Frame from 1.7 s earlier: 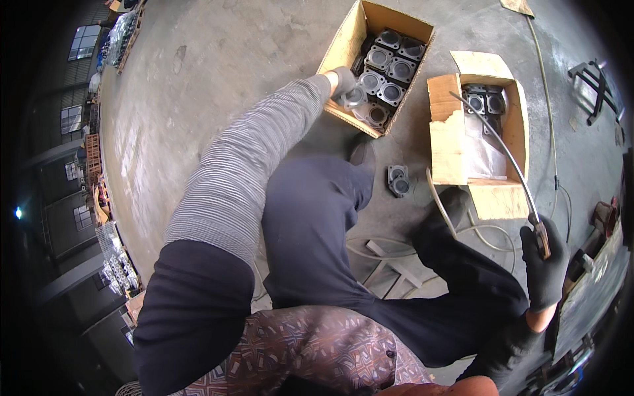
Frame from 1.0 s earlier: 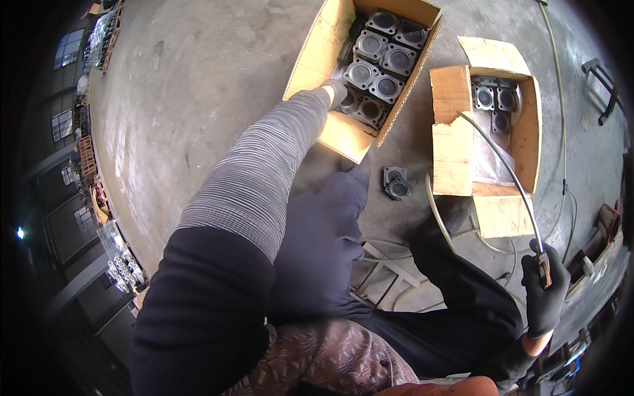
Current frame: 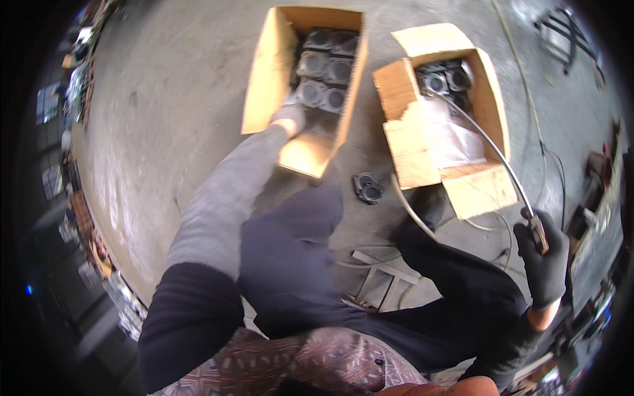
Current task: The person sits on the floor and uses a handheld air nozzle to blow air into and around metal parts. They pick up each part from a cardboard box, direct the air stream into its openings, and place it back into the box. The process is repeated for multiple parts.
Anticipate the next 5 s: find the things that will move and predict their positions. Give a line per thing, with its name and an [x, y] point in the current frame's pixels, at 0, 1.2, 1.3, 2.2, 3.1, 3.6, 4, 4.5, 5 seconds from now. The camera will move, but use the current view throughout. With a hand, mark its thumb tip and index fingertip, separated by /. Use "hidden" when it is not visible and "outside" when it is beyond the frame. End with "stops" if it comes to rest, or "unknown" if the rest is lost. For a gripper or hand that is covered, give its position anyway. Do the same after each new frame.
air blow gun with long metal nozzle: [518, 186] [539, 209] [539, 210] [543, 195] [526, 246] [532, 316] [505, 325] [524, 173] [503, 161]
square metal flange covers: hidden hidden hidden hidden [448, 147] [414, 212] [400, 231] [284, 103] [322, 122]
left hand: [306, 111]/[303, 103] [456, 108]/[455, 103] [456, 110]/[454, 105] [455, 107]/[454, 95] [442, 124]/[453, 123] [405, 183]/[419, 177] [391, 194]/[412, 190] [294, 94]/[289, 71] [309, 123]/[323, 123]
right hand: [520, 235]/[526, 218] [534, 249]/[542, 235] [534, 249]/[541, 236] [539, 246]/[540, 234] [535, 287]/[540, 279] [503, 349]/[512, 339] [489, 355]/[498, 345] [520, 234]/[525, 218] [513, 216]/[516, 203]

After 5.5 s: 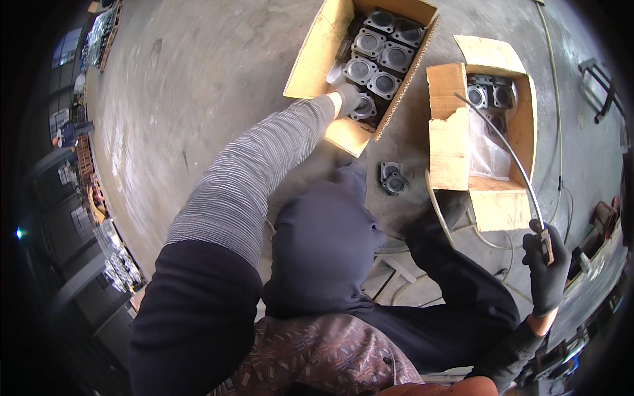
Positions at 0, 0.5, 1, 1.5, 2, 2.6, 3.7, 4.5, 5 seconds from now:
air blow gun with long metal nozzle: [528, 188] [526, 191] [527, 195] [540, 199] [566, 213] [559, 223] [547, 260] [476, 339] [466, 347]
square metal flange cover: hidden hidden hidden hidden [493, 106] [476, 96] [494, 151] [434, 279] [423, 284]
square metal flange cover: hidden hidden hidden hidden hidden hidden [485, 131] [428, 241] [417, 250]
left hand: [348, 107]/[354, 105] [353, 107]/[354, 99] [356, 105]/[354, 101] [363, 103]/[353, 98] [429, 61]/[417, 58] [472, 95]/[473, 88] [497, 130]/[491, 128] [435, 242]/[445, 220] [411, 243]/[438, 236]
right hand: [529, 241]/[533, 225] [528, 242]/[532, 226] [526, 246]/[530, 230] [535, 246]/[540, 234] [553, 253]/[557, 245] [548, 257]/[554, 249] [538, 293]/[542, 286] [481, 370]/[488, 362] [449, 377]/[459, 370]

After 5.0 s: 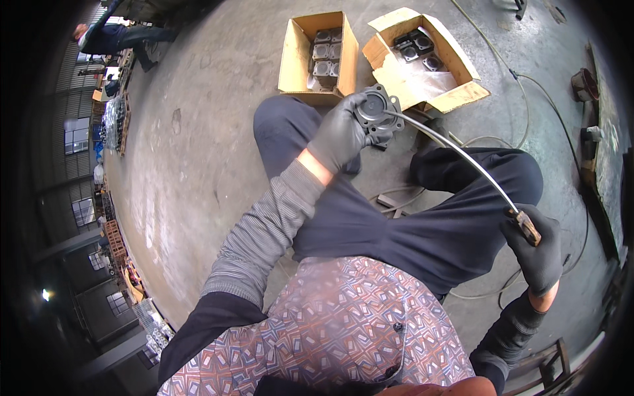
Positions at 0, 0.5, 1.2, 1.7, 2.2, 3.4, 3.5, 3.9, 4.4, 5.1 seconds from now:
air blow gun with long metal nozzle: [487, 176] [480, 192] [487, 75] [485, 104] [467, 89] [461, 72] [460, 72] [477, 74] [487, 74] [513, 94]
square metal flange cover: [383, 114] [369, 129] [388, 145] [408, 148] stops
square metal flange cover: [372, 106] [364, 119] [380, 140] [372, 99] [358, 88] [325, 107] [325, 107] hidden hidden hidden
square metal flange cover: hidden hidden hidden hidden hidden hidden hidden [401, 35] [407, 39] [417, 44]
left hand: [360, 95]/[381, 92] [362, 117]/[369, 108] [375, 150]/[375, 147] [353, 80]/[367, 87] [357, 83]/[355, 74] [316, 108]/[316, 108] [320, 104]/[317, 104] [316, 100]/[315, 102] [412, 49]/[407, 46] [405, 38]/[415, 42]
right hand: [505, 233]/[508, 216] [504, 236]/[511, 224] [500, 110]/[499, 107] [505, 125]/[508, 124] [480, 111]/[483, 107] [486, 98]/[485, 91] [486, 97]/[484, 89] [492, 101]/[496, 96] [500, 97]/[505, 95] [527, 126]/[531, 119]

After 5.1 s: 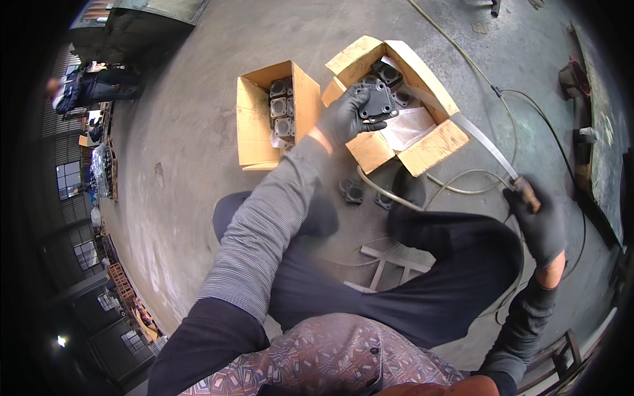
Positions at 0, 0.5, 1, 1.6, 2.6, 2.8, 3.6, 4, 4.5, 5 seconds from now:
air blow gun with long metal nozzle: [496, 155] [509, 257] [472, 289] [498, 274] [543, 181] [511, 110] [458, 85] [448, 89] [467, 101] [460, 121]
square metal flange cover: [376, 101] [364, 189] [371, 211] [365, 210] [365, 203] [367, 193] [378, 226] stops
square metal flange cover: [372, 103] [359, 202] [356, 223] [352, 222] [353, 196] [349, 185] [265, 136] [294, 153] [290, 141] hidden
left hand: [363, 89]/[377, 88] [357, 160]/[381, 152] [359, 183]/[392, 171] [353, 177]/[378, 164] [364, 199]/[369, 186] [368, 190]/[373, 182] [266, 135]/[267, 130] [289, 155]/[286, 149] [291, 103]/[291, 104] [381, 89]/[370, 80]
right hand: [510, 198]/[516, 185] [516, 306]/[527, 291] [500, 335]/[512, 317] [509, 330]/[519, 312] [540, 248]/[546, 216] [496, 156]/[489, 129] [478, 139]/[474, 118] [469, 135]/[464, 118] [477, 138]/[483, 130] [475, 152]/[482, 147]

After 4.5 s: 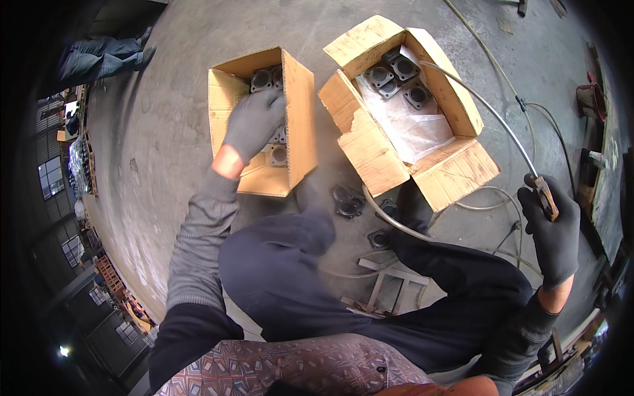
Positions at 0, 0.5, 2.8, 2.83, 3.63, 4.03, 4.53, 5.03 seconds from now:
air blow gun with long metal nozzle: [518, 146] [502, 162] [549, 314] [526, 345] [505, 184] [454, 130] [459, 140] [526, 134]
square metal flange covers: [381, 78] [375, 78] [361, 239] [361, 240] [186, 152] [297, 149] [303, 151] [281, 155]
left hand: [281, 104]/[279, 103] [388, 81]/[375, 69] [342, 235]/[360, 220] [340, 234]/[359, 220] [178, 151]/[182, 136] [288, 152]/[288, 144] [296, 152]/[292, 147] [273, 149]/[274, 149]
right hand: [522, 198]/[528, 185] [514, 209]/[519, 199] [515, 353]/[526, 339] [509, 357]/[519, 343] [512, 267]/[515, 239] [479, 191]/[479, 167] [485, 202]/[482, 175] [521, 194]/[526, 173]

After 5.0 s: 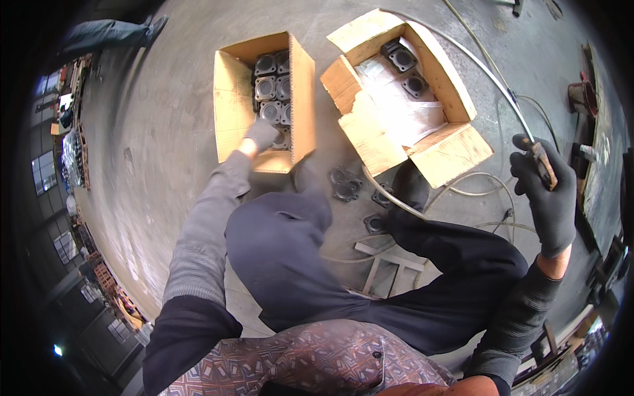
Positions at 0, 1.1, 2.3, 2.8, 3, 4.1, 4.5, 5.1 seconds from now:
air blow gun with long metal nozzle: [515, 109] [519, 121] [520, 270] [514, 270] [486, 274] [475, 112] [479, 116] [514, 137]
square metal flange covers: [401, 58] [403, 57] [355, 262] [333, 221] [333, 220] [279, 136] stops
left hand: [272, 132]/[273, 133] [401, 59]/[397, 56] [333, 209]/[346, 190] [317, 191]/[331, 179] [319, 192]/[330, 178] [274, 143]/[272, 137] [279, 139]/[280, 135] [322, 65]/[323, 65]
right hand: [514, 162]/[517, 144] [523, 173]/[527, 161] [516, 308]/[523, 293] [500, 316]/[505, 302] [490, 316]/[495, 302] [494, 169]/[492, 145] [497, 176]/[496, 152] [520, 181]/[526, 175]

